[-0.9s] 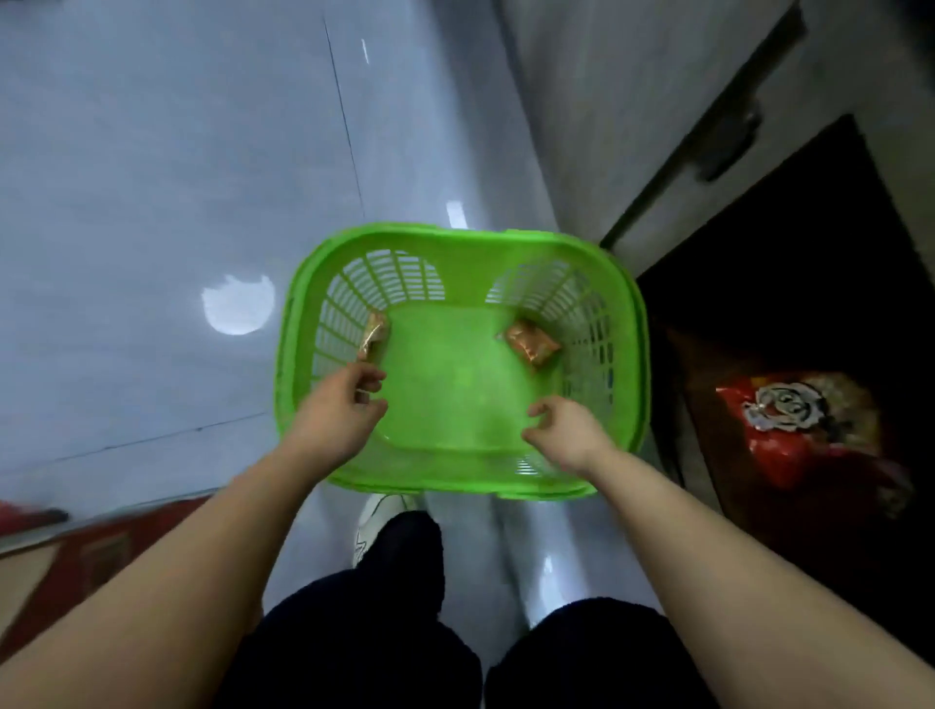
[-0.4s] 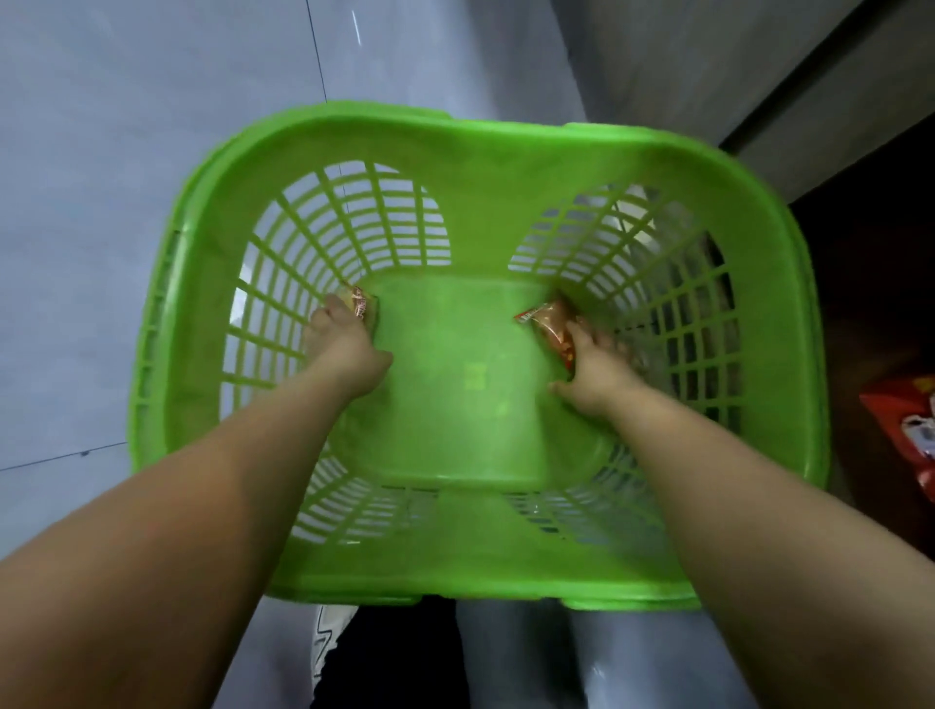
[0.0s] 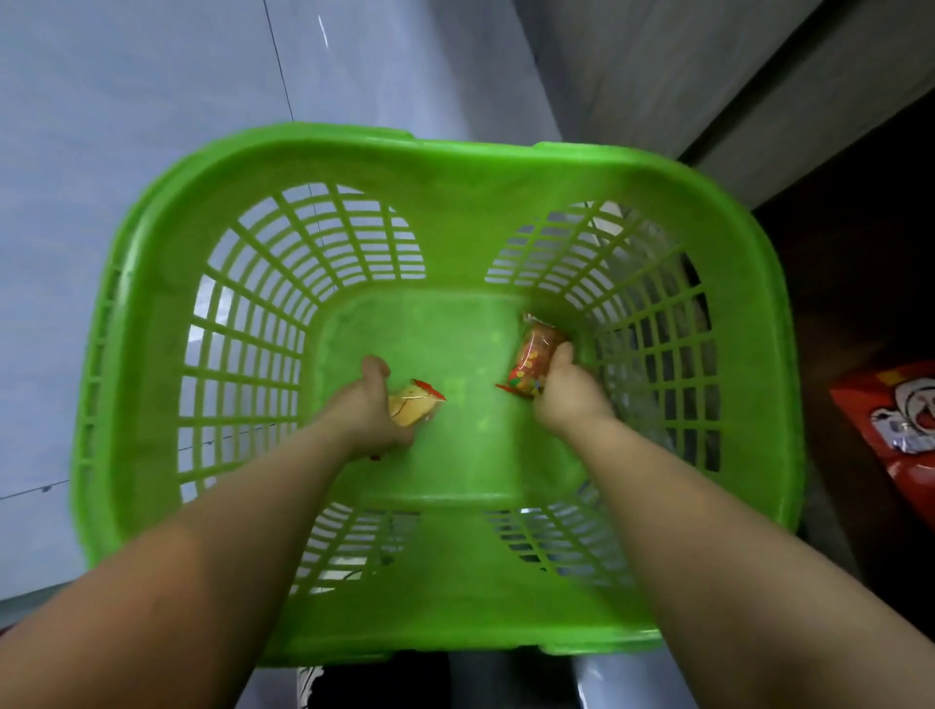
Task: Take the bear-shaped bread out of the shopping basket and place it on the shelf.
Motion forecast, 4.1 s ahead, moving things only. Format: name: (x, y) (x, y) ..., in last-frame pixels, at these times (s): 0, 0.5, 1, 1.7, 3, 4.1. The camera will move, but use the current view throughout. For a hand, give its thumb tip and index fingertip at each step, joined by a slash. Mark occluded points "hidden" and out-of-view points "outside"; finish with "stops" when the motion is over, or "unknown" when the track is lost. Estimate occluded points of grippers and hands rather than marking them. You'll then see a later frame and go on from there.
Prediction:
packaged bear-shaped bread: (413, 403) (394, 359) hidden hidden hidden hidden
packaged bear-shaped bread: (535, 358) (500, 363) hidden hidden hidden hidden
left hand: (413, 437)/(386, 379) (418, 307)/(391, 319) unknown
right hand: (546, 393)/(559, 353) (492, 371)/(480, 342) unknown

